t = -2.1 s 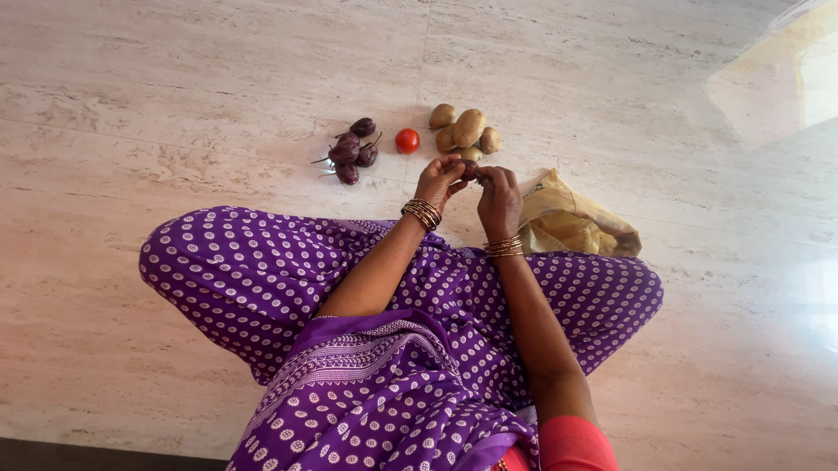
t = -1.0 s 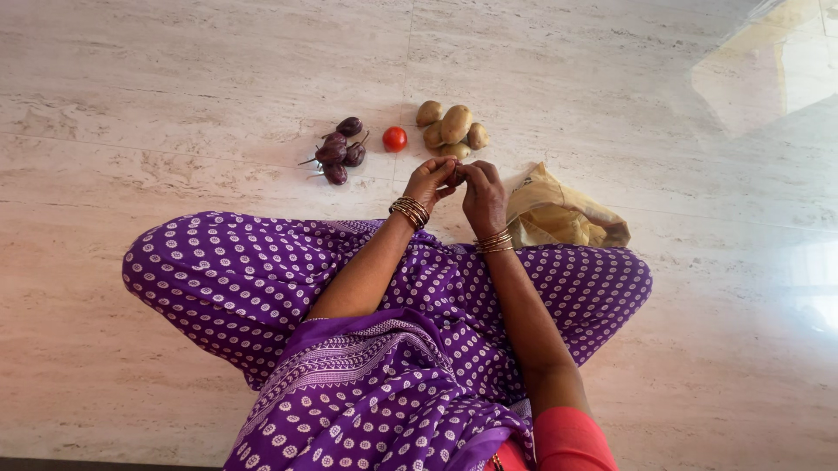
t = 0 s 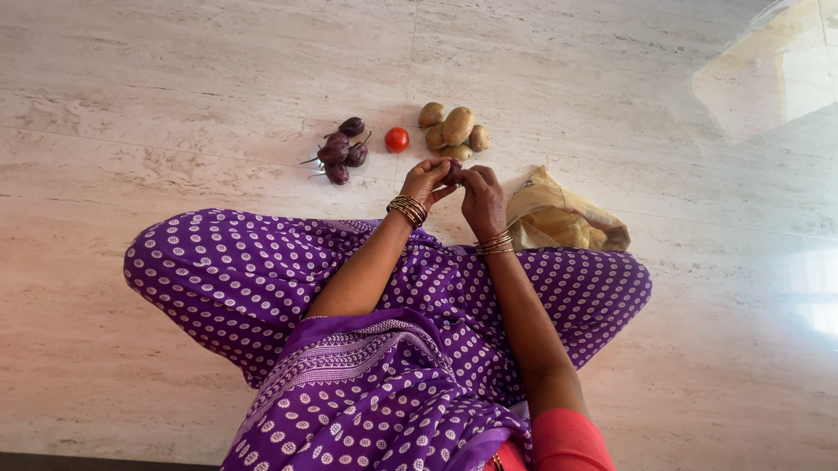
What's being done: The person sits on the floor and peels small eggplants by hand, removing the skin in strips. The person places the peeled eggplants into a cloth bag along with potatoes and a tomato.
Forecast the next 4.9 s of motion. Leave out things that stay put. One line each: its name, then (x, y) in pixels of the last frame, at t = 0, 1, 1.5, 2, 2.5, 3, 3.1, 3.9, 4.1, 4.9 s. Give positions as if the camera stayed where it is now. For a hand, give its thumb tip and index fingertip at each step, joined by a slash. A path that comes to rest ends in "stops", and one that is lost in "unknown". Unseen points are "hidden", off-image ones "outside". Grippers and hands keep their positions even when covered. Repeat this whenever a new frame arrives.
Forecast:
left hand: (447, 163)/(451, 161) (451, 165)/(450, 160) (447, 161)/(452, 158) (452, 166)/(457, 163) (441, 161)/(452, 157) (449, 167)/(452, 158) (449, 166)/(451, 158) (456, 173)/(454, 160) (459, 177)/(457, 162) (461, 185)/(456, 165)

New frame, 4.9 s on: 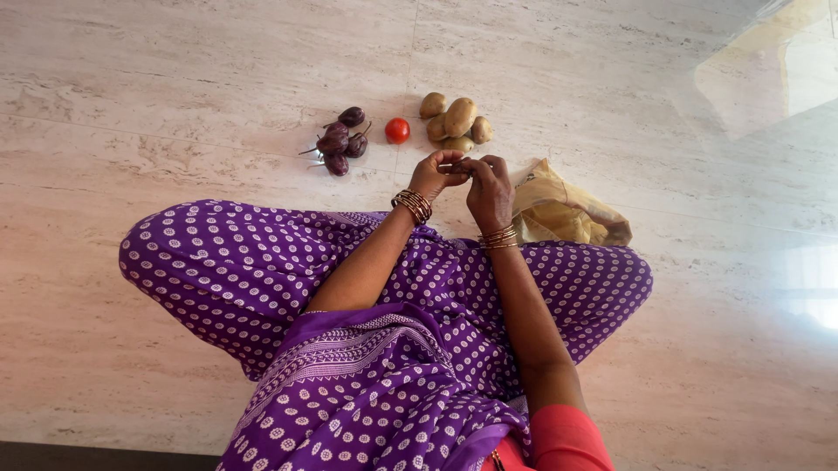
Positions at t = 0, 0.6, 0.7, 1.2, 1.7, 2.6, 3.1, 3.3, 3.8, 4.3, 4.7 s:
small purple eggplant: (461, 166) (457, 161) (458, 164) (451, 163) (447, 162) (357, 114) (348, 119) (349, 120) (359, 113) stops
green eggplant stem scraps: hidden hidden hidden hidden (465, 161) (464, 166) (463, 167) (464, 168) (465, 180) (465, 190) (463, 191)
left hand: (465, 177)/(460, 156) (458, 163)/(459, 152) (457, 157)/(462, 152) (451, 162)/(444, 154) (443, 163)/(440, 155) (361, 112)/(355, 98) (354, 129)/(341, 109) (361, 132)/(340, 99) (533, 168)/(531, 166) (560, 231)/(560, 226) (573, 234)/(579, 225)
right hand: (475, 171)/(469, 163) (474, 169)/(469, 162) (473, 172)/(467, 163) (462, 169)/(458, 164) (465, 161)/(463, 154) (462, 166)/(463, 161) (461, 167)/(461, 161) (462, 168)/(463, 163) (468, 176)/(481, 157) (470, 192)/(465, 187) (467, 193)/(461, 188)

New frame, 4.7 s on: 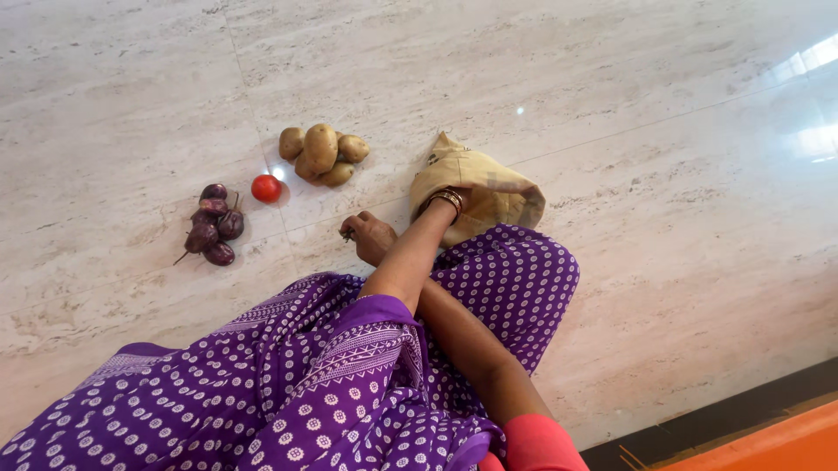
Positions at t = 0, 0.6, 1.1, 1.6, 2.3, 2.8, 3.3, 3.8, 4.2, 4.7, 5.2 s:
small purple eggplant: hidden (465, 221) (333, 181) (290, 224) (295, 220) (303, 222) (304, 217) (303, 223) (306, 225) (302, 229) (302, 231)
green eggplant stem scraps: (348, 233) (362, 214) (359, 202) hidden hidden hidden hidden hidden hidden hidden hidden
left hand: (488, 216)/(492, 203) (467, 239)/(480, 208) (326, 182)/(333, 169) (295, 204)/(302, 188) (296, 196)/(311, 186) (296, 198)/(317, 194) (296, 196)/(313, 190) (299, 195)/(313, 192) (299, 198)/(313, 196) (298, 199)/(314, 196) (292, 203)/(309, 202)
right hand: (354, 233)/(345, 229) (366, 213)/(362, 204) (360, 209)/(362, 195) (295, 241)/(284, 235) (292, 252)/(280, 251) (302, 237)/(290, 231) (301, 243)/(289, 236) (302, 242)/(288, 235) (303, 237)/(289, 230) (301, 244)/(287, 239) (299, 241)/(284, 235)

